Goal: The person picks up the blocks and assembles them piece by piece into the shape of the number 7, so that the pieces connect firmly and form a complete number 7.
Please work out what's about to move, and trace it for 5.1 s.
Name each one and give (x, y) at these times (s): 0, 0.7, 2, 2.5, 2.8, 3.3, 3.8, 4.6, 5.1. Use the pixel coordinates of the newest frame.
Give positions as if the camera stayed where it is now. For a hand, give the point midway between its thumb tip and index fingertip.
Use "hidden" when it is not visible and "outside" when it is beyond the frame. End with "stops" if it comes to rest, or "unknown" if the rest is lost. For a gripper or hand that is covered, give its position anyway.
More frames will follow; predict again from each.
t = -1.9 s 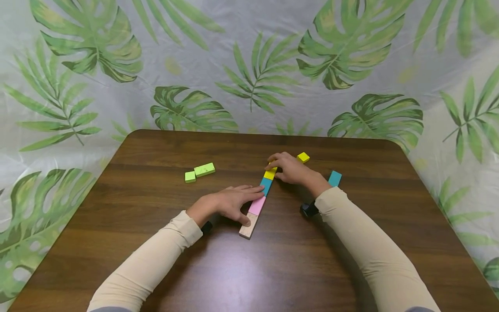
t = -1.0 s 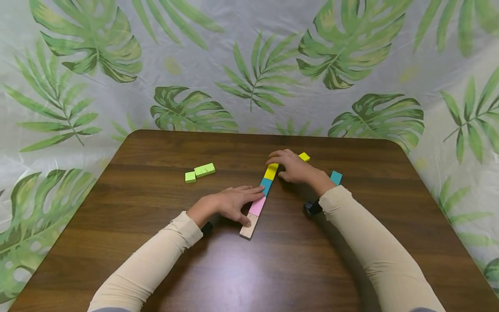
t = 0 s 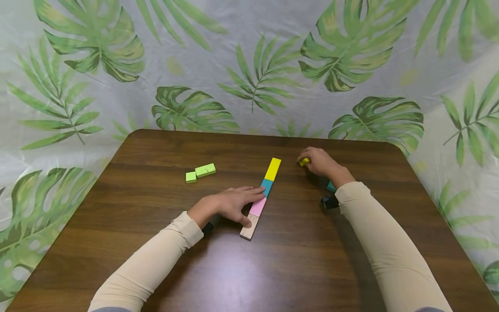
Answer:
small yellow square block: (304, 161) (299, 160) (289, 156) (285, 155) (281, 155) stops
right hand: (305, 162) (302, 158) (292, 154) (288, 153) (285, 153) (282, 153) (281, 153) (301, 148) (321, 163)

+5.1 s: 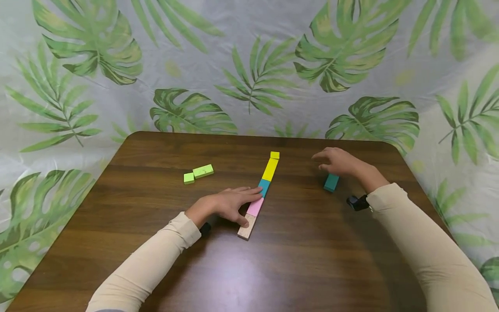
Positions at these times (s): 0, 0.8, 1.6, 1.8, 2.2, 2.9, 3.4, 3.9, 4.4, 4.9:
teal rectangular block: (331, 182) (331, 183) (329, 180) (328, 180) (323, 176) (314, 168) (306, 162) (295, 154) (288, 150) (283, 147)
right hand: (318, 163) (332, 180) (330, 179) (329, 179) (325, 176) (316, 167) (308, 161) (298, 153) (292, 148) (287, 146)

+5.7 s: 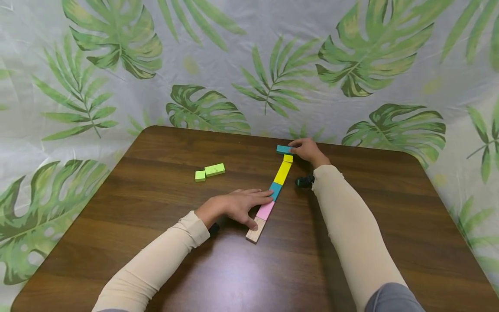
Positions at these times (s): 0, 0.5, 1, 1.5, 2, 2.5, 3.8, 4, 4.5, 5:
teal rectangular block: (285, 150) (277, 150) (274, 152) (274, 155) stops
right hand: (292, 148) (286, 149) (282, 150) (282, 153) (290, 154) (285, 152) stops

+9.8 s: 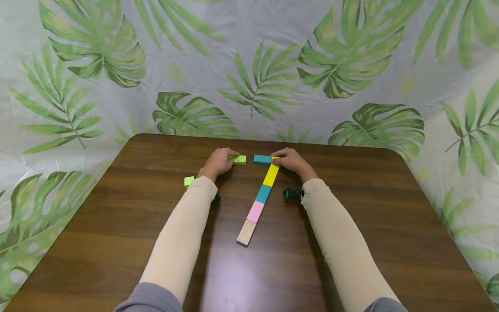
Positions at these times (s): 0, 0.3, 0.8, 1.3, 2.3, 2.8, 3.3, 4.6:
small lime green square block: (189, 181) (189, 181) (189, 181) (189, 181) (189, 181) (192, 183) (191, 183) (198, 168)
left hand: (241, 158) (245, 157) (249, 156) (249, 156) (198, 171) (198, 182) (197, 181) (203, 166)

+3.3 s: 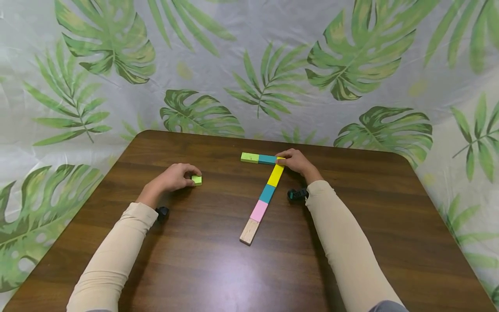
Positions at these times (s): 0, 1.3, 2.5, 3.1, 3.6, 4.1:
small lime green square block: (196, 180) (203, 166) (222, 158) (229, 156) (234, 156) (238, 155)
left hand: (202, 179) (208, 164) (226, 157) (233, 155) (238, 155) (241, 154)

